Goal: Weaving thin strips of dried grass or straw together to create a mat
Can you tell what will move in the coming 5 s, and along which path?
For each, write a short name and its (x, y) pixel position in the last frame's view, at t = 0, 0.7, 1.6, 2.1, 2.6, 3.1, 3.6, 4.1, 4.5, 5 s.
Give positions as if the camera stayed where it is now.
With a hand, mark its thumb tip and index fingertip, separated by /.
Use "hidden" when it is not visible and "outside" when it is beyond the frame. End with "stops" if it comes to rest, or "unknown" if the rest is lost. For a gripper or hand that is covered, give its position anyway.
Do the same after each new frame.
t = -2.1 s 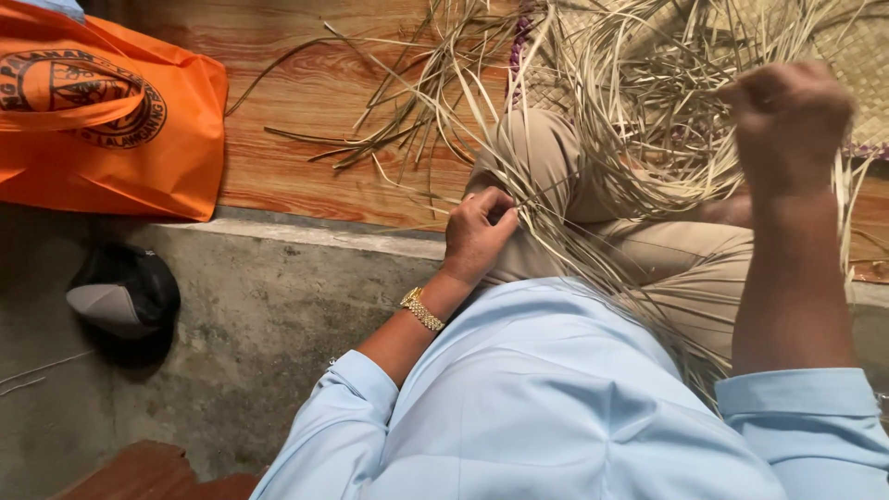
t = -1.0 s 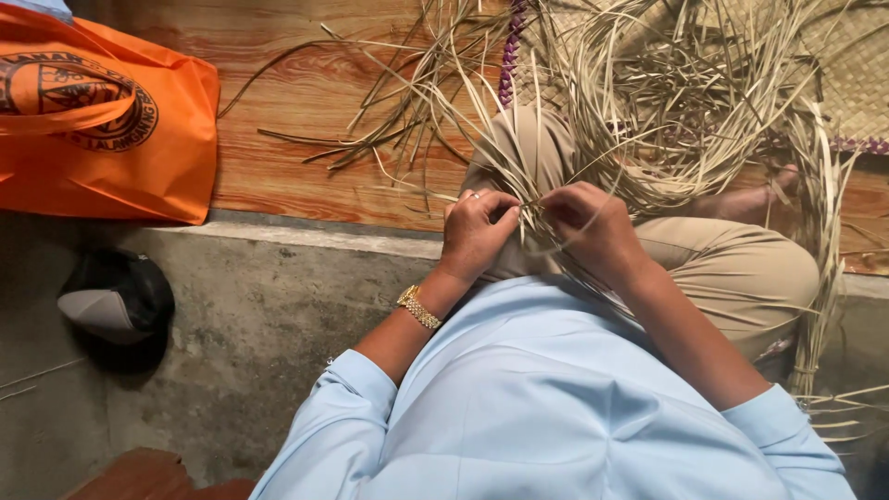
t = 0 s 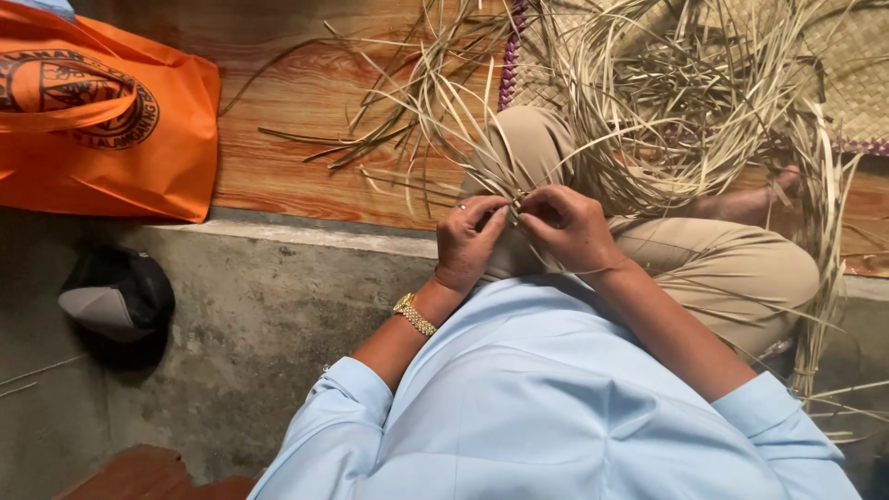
left hand: (505, 210)/(509, 204) (504, 210)/(510, 203) (510, 212)/(513, 204) (516, 215)/(518, 209) (517, 208)/(517, 209) (519, 213)/(516, 212) (520, 219)/(516, 221) (518, 221)/(517, 219) (515, 222)/(516, 214) (518, 212)/(514, 212)
right hand: (524, 216)/(524, 205) (516, 213)/(519, 207) (518, 208)/(527, 199) (522, 219)/(530, 207) (532, 221)/(549, 207) (540, 234)/(542, 227) (523, 224)/(528, 218) (525, 212)/(527, 197) (523, 210)/(545, 207) (524, 203)/(547, 198)

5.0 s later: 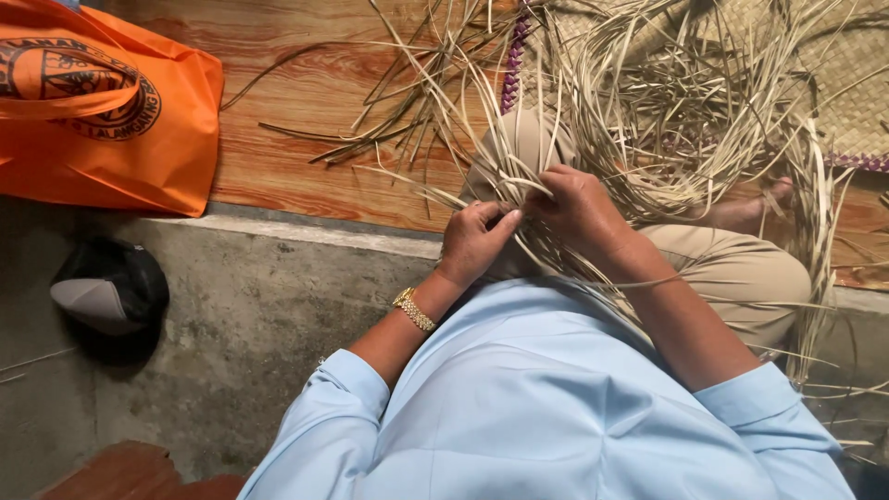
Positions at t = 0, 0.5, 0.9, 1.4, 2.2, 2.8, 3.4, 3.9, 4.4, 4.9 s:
partly woven bunch of straw strips: (518, 203) (518, 206) (514, 208) (521, 204) (534, 191) (530, 188) (539, 197) (561, 228) stops
left hand: (520, 214)/(516, 213) (519, 206)/(512, 215) (521, 222)/(506, 223) (510, 202)/(505, 203) (520, 183)/(518, 183) (524, 178)/(515, 179) (526, 175)/(517, 173) (299, 44)/(313, 57) (575, 260)/(578, 234) (551, 245)/(577, 205)
right hand: (526, 205)/(548, 200) (534, 236)/(546, 228) (528, 223)/(534, 213) (569, 207)/(579, 132) (883, 208)/(869, 212) (786, 223)/(785, 205) (537, 230)/(547, 165) (574, 238)/(572, 233) (566, 251)/(571, 237) (872, 348)/outside

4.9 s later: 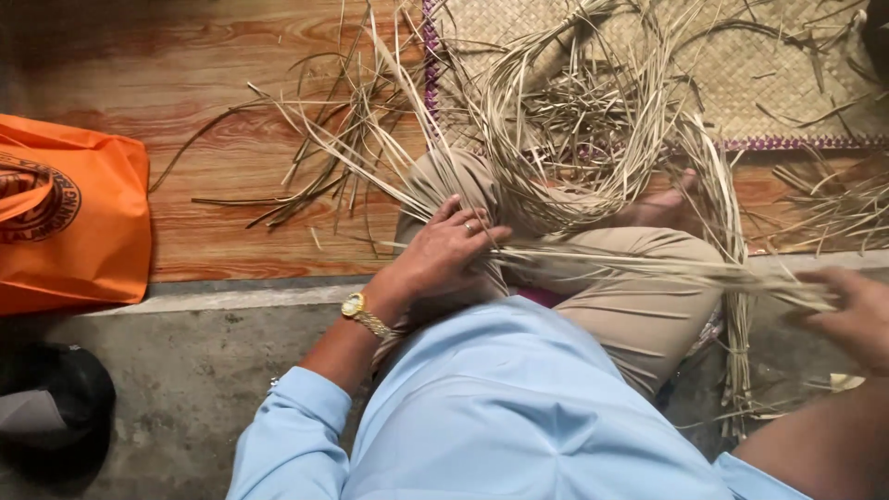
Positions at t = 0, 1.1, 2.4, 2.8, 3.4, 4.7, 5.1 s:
partly woven bunch of straw strips: (497, 253) (480, 244) stops
single long straw strip: hidden hidden (612, 204) (560, 197) (465, 184) (497, 228) (516, 226)
left hand: (486, 268)/(502, 226) (487, 220)/(494, 212) (185, 158)/(203, 157) (321, 163)/(335, 153) (472, 197)/(484, 194) (482, 224)/(491, 221) (503, 240)/(515, 222)
right hand: (788, 308)/(794, 267) (672, 263)/(666, 207) (625, 200)/(619, 198) unknown

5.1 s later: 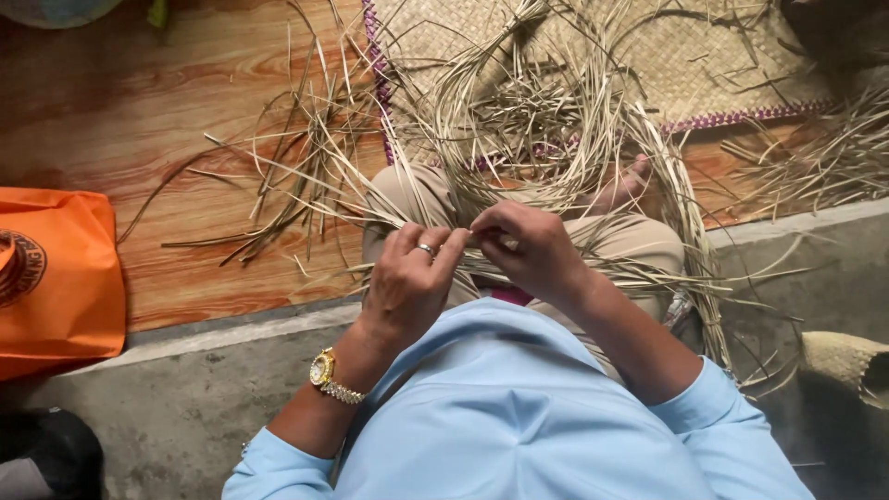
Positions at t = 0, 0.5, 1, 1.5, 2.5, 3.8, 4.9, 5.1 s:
single long straw strip: (469, 233) (461, 234) (469, 232) (506, 203) (499, 242) hidden hidden hidden
left hand: (458, 248)/(466, 229) (450, 240)/(455, 238) (437, 257)/(429, 267) (317, 250)/(313, 264) (484, 217)/(485, 212) (338, 142)/(336, 141) (379, 163)/(379, 156) (367, 183)/(376, 178)
right hand: (475, 240)/(473, 229) (470, 236)/(462, 227) (502, 213)/(497, 210) (680, 164)/(673, 160) (518, 253)/(521, 274) (629, 326)/(646, 351) unknown

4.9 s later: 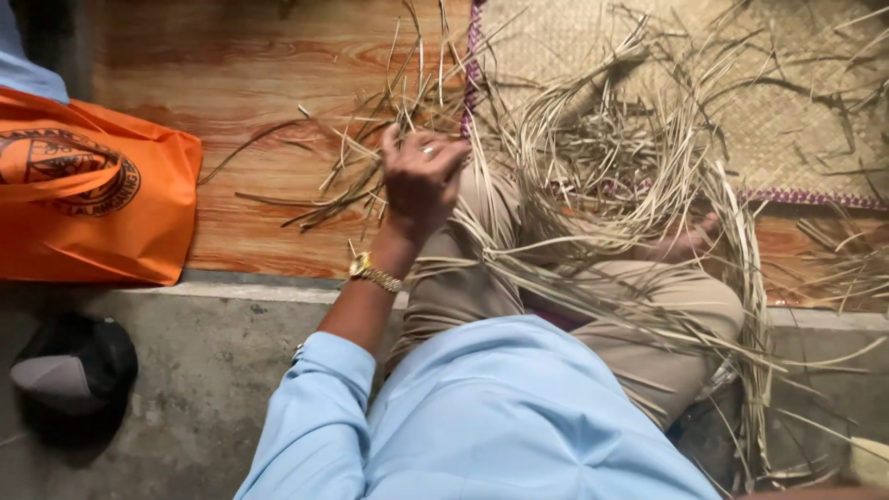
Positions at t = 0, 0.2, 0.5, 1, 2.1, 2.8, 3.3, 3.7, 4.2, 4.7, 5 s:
single long straw strip: hidden hidden (581, 243) (576, 239) hidden hidden (557, 240) (601, 240) (521, 264) (429, 202) (500, 229)
left hand: (465, 160)/(467, 153) (446, 176)/(456, 174) (565, 250)/(565, 252) (518, 228)/(534, 231) (361, 112)/(377, 101) (265, 97)/(283, 104) (551, 261)/(552, 252) (438, 219)/(436, 215) (520, 278)/(505, 282) (298, 198)/(301, 203) (351, 202)/(348, 187)

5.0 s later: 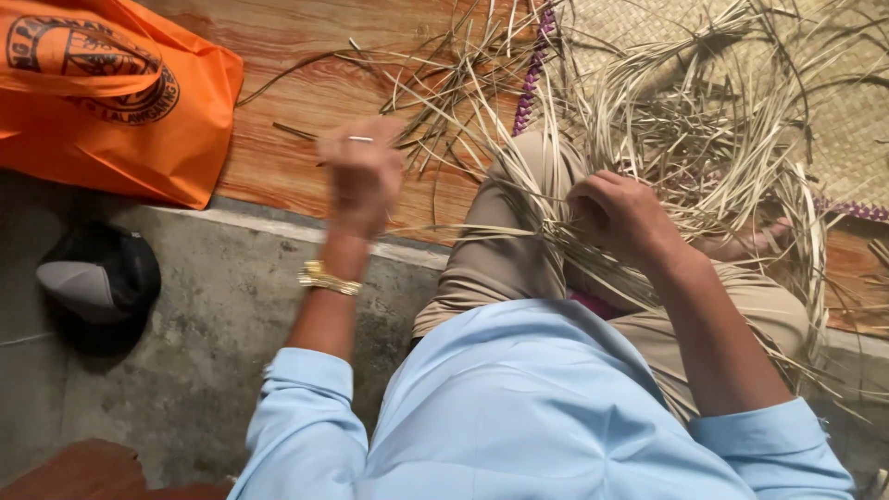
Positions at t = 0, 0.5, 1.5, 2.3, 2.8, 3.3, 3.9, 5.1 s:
partly woven bunch of straw strips: (549, 229) (552, 223) (525, 234) (523, 236) (522, 233) (527, 236) (529, 243) (534, 219)
left hand: (401, 149)/(401, 132) (550, 201)/(540, 203) (520, 237)/(513, 229) (513, 240)/(513, 226) (515, 238)/(516, 231) (522, 229)/(515, 228) (515, 240)/(513, 235) (524, 205)/(526, 200)
right hand: (580, 206)/(576, 205) (569, 202)/(567, 200) (523, 223)/(527, 217) (528, 232)/(526, 227) (527, 230)/(530, 222) (526, 232)/(530, 223) (548, 218)/(549, 215) (537, 236)/(548, 226)

